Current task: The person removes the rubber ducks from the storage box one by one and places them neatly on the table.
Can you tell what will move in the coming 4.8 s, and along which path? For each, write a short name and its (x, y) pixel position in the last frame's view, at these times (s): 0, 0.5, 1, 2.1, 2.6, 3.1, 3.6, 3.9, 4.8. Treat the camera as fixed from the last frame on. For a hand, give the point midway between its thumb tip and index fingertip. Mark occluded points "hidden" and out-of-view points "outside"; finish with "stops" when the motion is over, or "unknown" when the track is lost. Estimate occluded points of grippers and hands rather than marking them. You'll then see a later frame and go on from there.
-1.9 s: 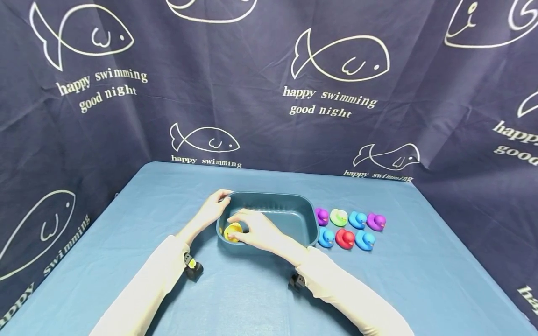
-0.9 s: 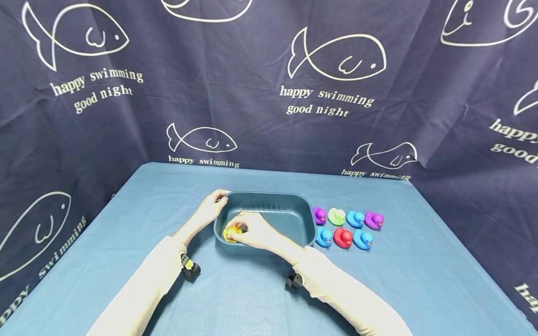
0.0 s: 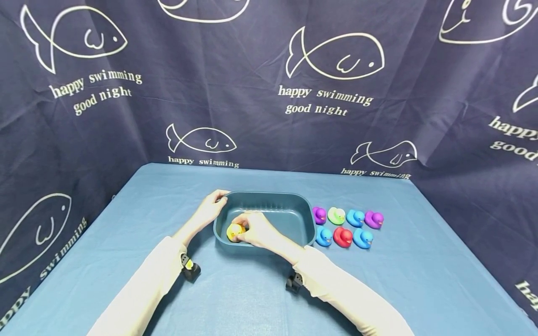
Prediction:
yellow rubber duck: (235, 231) (235, 230) (239, 226) (256, 226) (269, 227) (278, 226) (289, 224) (296, 223) (311, 222)
right hand: (236, 233) (237, 230) (240, 224) (260, 227) (272, 229) (284, 228) (293, 226) (301, 224) (318, 222)

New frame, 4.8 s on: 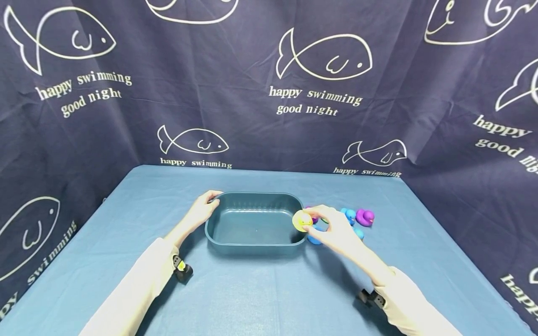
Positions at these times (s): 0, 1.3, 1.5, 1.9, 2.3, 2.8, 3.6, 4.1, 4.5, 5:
yellow rubber duck: (303, 221) (325, 225) (327, 227) (337, 229) (345, 228) (352, 227) (364, 228) (369, 228) (372, 231) (373, 235)
right hand: (309, 221) (334, 226) (336, 228) (347, 229) (354, 229) (363, 226) (374, 230) (379, 228) (382, 230) (382, 235)

